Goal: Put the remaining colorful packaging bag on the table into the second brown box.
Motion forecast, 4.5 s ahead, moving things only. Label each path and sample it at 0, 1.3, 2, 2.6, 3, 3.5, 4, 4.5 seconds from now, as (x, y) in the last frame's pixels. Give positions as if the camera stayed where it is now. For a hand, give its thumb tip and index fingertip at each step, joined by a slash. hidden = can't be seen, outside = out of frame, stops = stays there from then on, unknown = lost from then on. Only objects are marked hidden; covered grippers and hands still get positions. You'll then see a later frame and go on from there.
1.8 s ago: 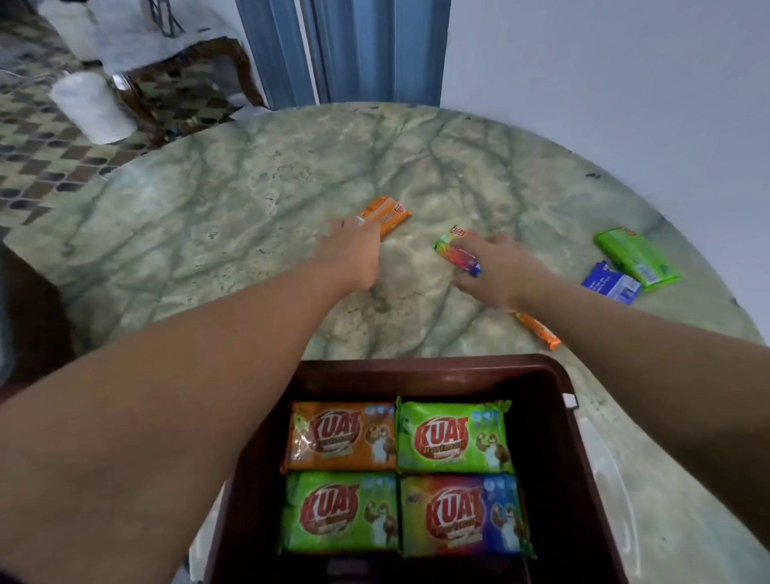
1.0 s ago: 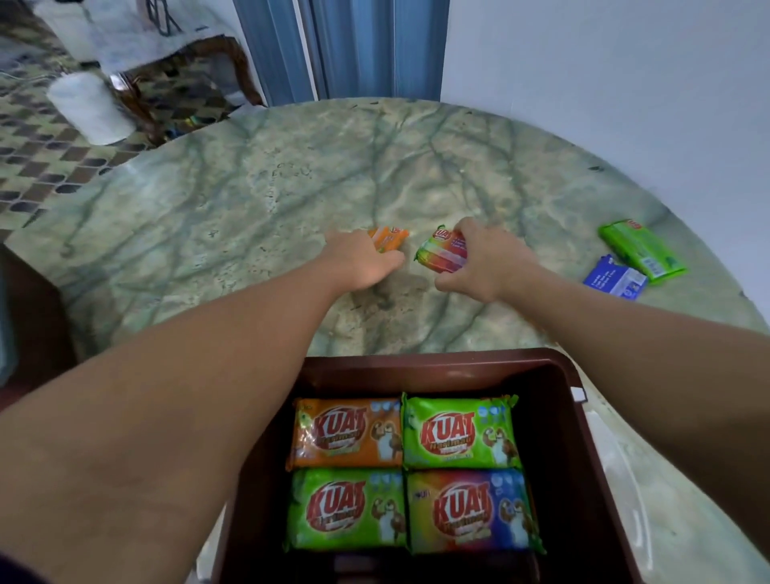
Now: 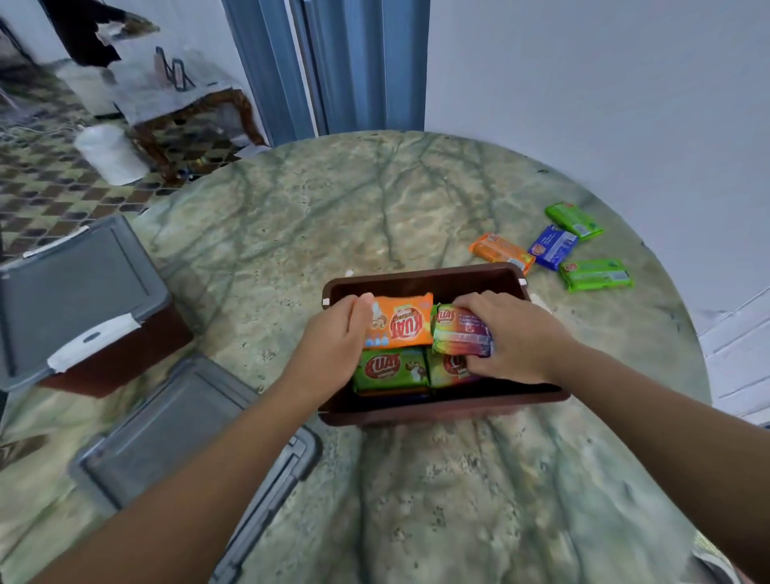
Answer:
orange soap packet: (395, 321) (395, 353) (402, 361) (403, 363) (403, 365) (405, 357) (393, 366) (393, 366)
rainbow soap packet: (462, 331) (459, 339) (458, 337) (461, 343) (458, 360) stops
orange soap packet: (503, 253) (503, 253) (503, 253) (503, 253) (503, 253) (503, 253) (503, 253) (521, 264)
green soap packet: (596, 276) (596, 276) (596, 276) (596, 276) (596, 276) (596, 276) (596, 276) (571, 282)
left hand: (371, 295)/(364, 332) (420, 333)/(403, 295) (404, 392)/(413, 329) (407, 384)/(410, 338) (406, 383)/(409, 337) (430, 376)/(418, 336) (539, 248)/(533, 251) (504, 267)/(516, 249)
right hand: (465, 366)/(455, 307) (457, 369)/(453, 312) (461, 368)/(459, 309) (464, 320)/(446, 304) (453, 384)/(441, 320) (451, 384)/(440, 332) (558, 268)/(556, 255) (599, 299)/(583, 260)

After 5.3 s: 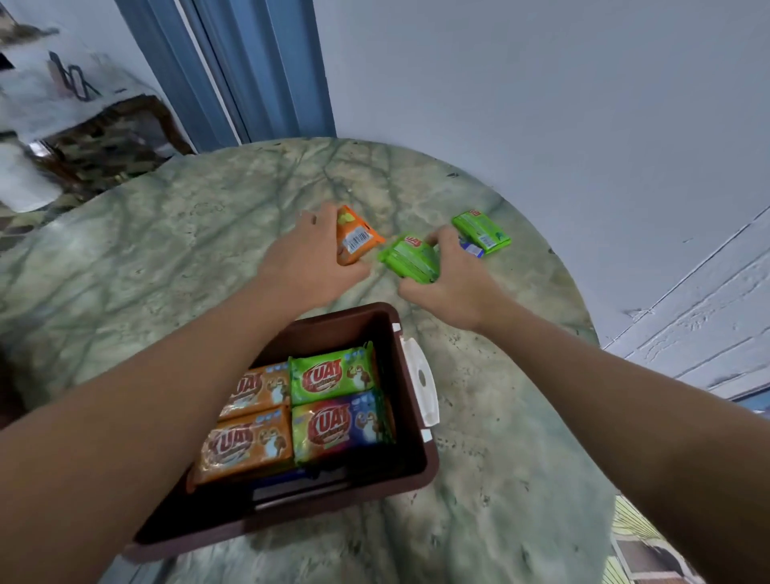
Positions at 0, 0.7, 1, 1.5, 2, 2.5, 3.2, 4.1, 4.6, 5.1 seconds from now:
orange soap packet: (353, 236) (245, 382) (244, 389) (246, 387) (254, 385) (256, 384) (257, 384) (236, 378) stops
green soap packet: (411, 259) (333, 362) (333, 360) (334, 363) (325, 359) (331, 367) (324, 369) hidden hidden hidden
blue soap packet: (472, 248) (472, 248) (472, 248) (472, 248) (472, 248) (472, 248) (472, 248) (472, 248) (463, 258) (439, 253)
green soap packet: (481, 231) (481, 231) (481, 231) (481, 231) (481, 231) (481, 231) (481, 231) (481, 231) (480, 230) (472, 248)
left hand: (369, 265)/(336, 224) (251, 408)/(229, 363) (231, 385)/(240, 360) (263, 406)/(253, 356) (259, 408)/(262, 366) (257, 408)/(262, 369) (259, 405)/(268, 370) (464, 268)/(451, 256) (471, 274)/(443, 252) (456, 274)/(420, 247)
right hand: (401, 285)/(426, 254) (323, 402)/(317, 337) (314, 397)/(315, 328) (315, 397)/(317, 332) (320, 359)/(322, 334) (311, 365)/(306, 326) (309, 397)/(296, 355) (490, 279)/(486, 263) (491, 255)/(487, 241) (469, 280)/(497, 242)

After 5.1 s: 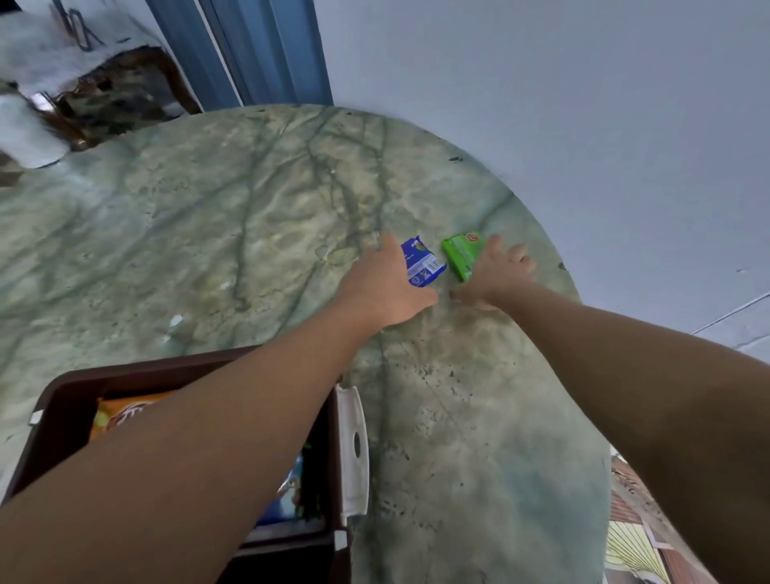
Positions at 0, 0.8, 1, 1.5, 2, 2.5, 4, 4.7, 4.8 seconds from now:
blue soap packet: (419, 263) (185, 376) (146, 448) (135, 475) (127, 472) (124, 514) (123, 512) (104, 526) (76, 542)
green soap packet: (466, 254) (364, 307) (269, 380) (239, 477) (228, 478) (232, 479) (224, 488) (206, 511) (219, 533)
left hand: (432, 295)/(393, 256) (186, 442)/(147, 381) (130, 520)/(106, 436) (116, 541)/(91, 462) (70, 490)/(109, 441) (82, 505)/(97, 506) (145, 548)/(144, 455) (146, 549)/(148, 460) (132, 533)/(121, 444)
right hand: (456, 296)/(495, 250) (320, 345)/(394, 298) (230, 438)/(292, 369) (211, 542)/(245, 435) (194, 549)/(245, 431) (205, 548)/(246, 434) (195, 527)/(219, 422) (171, 531)/(216, 423) (205, 459)/(254, 384)

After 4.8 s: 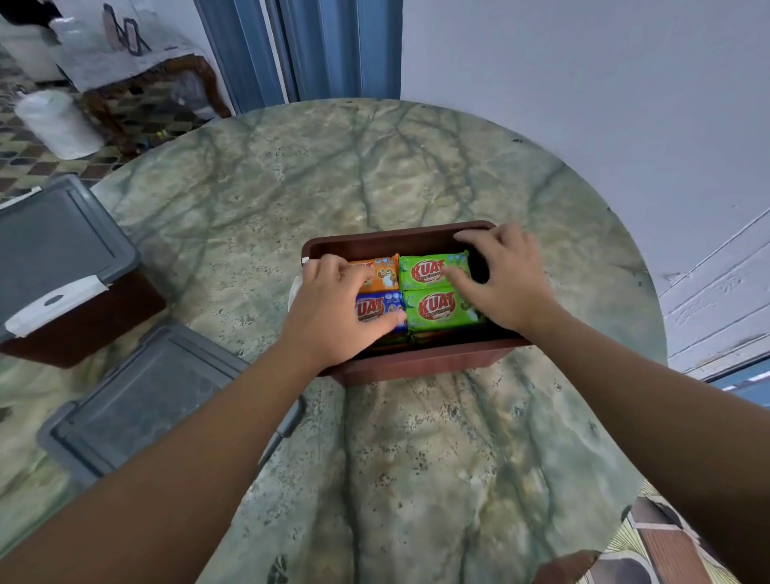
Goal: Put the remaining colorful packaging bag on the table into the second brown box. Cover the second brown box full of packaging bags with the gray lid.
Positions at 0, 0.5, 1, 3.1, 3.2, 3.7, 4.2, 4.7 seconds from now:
blue soap packet: (375, 311) (380, 389) (380, 389) (380, 389) (380, 389) (380, 389) hidden hidden
brown plastic box: (409, 305) (409, 303) (413, 336) (484, 385) stops
gray plastic lid: (156, 412) (156, 412) (156, 412) (194, 424) (186, 426) (212, 378) (400, 396) (433, 399)
left hand: (399, 315)/(370, 274) (324, 269)/(306, 268) (319, 310)/(309, 314) (158, 385)/(115, 361) (153, 381)/(105, 364) (143, 361)/(139, 358) (330, 378)/(289, 362) (368, 380)/(303, 379)
right hand: (447, 268)/(460, 235) (493, 263)/(498, 251) (506, 295)/(502, 280) (238, 410)/(287, 410) (219, 409)/(280, 396) (278, 320)/(324, 304) (464, 322)/(509, 306) (500, 330)/(546, 330)

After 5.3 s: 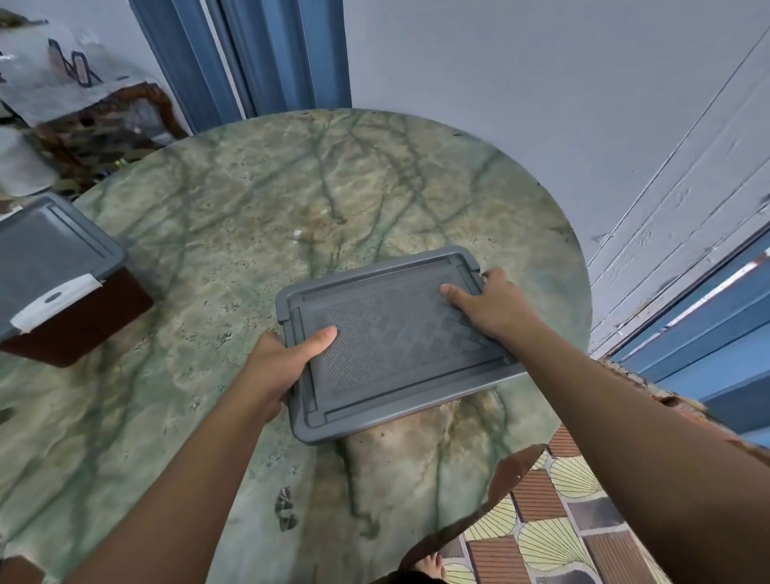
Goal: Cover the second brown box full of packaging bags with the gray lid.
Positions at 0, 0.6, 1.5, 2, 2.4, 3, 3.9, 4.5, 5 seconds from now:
brown plastic box: (399, 373) (285, 391) (271, 387) (271, 387) (282, 387) (290, 378) (311, 353) (350, 264) (361, 239)
gray plastic lid: (391, 342) (280, 363) (282, 360) (288, 361) (295, 365) (299, 356) (318, 312) (354, 225) (362, 201)
left hand: (338, 330)/(327, 341) (222, 343)/(198, 346) (234, 359)/(165, 321) (235, 361)/(167, 323) (254, 319)/(232, 281) (261, 287)/(229, 322) (254, 283)/(252, 310) (298, 203)/(297, 229) (313, 181)/(311, 208)
right hand: (442, 282)/(484, 281) (339, 315)/(395, 312) (348, 321)/(387, 274) (366, 311)/(367, 326) (365, 310)/(375, 317) (371, 277)/(430, 267) (376, 286)/(383, 304) (398, 201)/(405, 216) (406, 177)/(411, 191)

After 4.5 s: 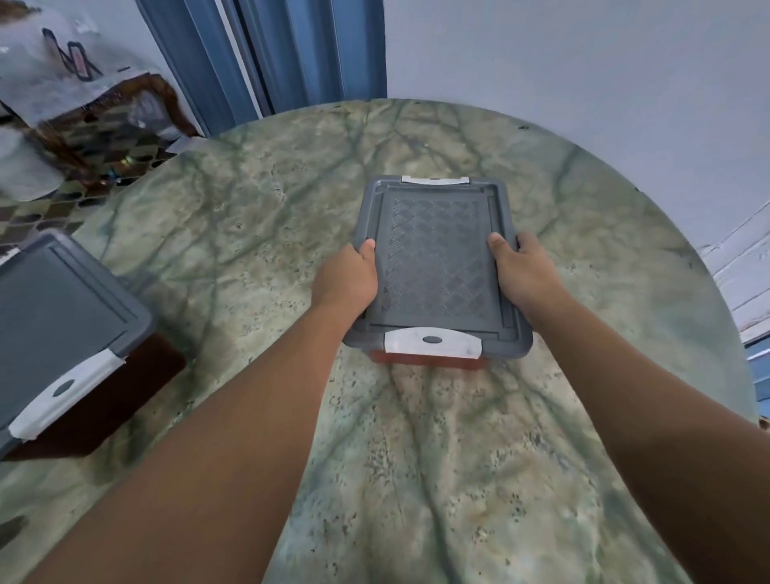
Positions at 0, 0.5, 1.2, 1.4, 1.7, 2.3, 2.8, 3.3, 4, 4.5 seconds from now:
brown plastic box: (433, 313) (438, 275) (452, 267) stops
gray plastic lid: (436, 261) (440, 227) (448, 220) stops
brown box with gray lid: (60, 349) (60, 349) (60, 349) (60, 349) (60, 349) (68, 332) (223, 312) (267, 273) (284, 226) (282, 227)
left hand: (365, 237)/(361, 266) (377, 203)/(372, 236) (223, 249)/(220, 260) (73, 305)/(75, 319) outside outside (119, 339)/(125, 355) (179, 275)/(176, 299) (206, 224)/(206, 245) (203, 226)/(198, 244)
right hand: (496, 231)/(498, 247) (499, 195)/(500, 211) (355, 236)/(359, 214) (224, 294)/(218, 283) (123, 302)/(141, 301) (121, 296)/(148, 304) (269, 332)/(282, 338) (310, 295)/(316, 319) (324, 236)/(332, 256) (321, 240)/(334, 259)

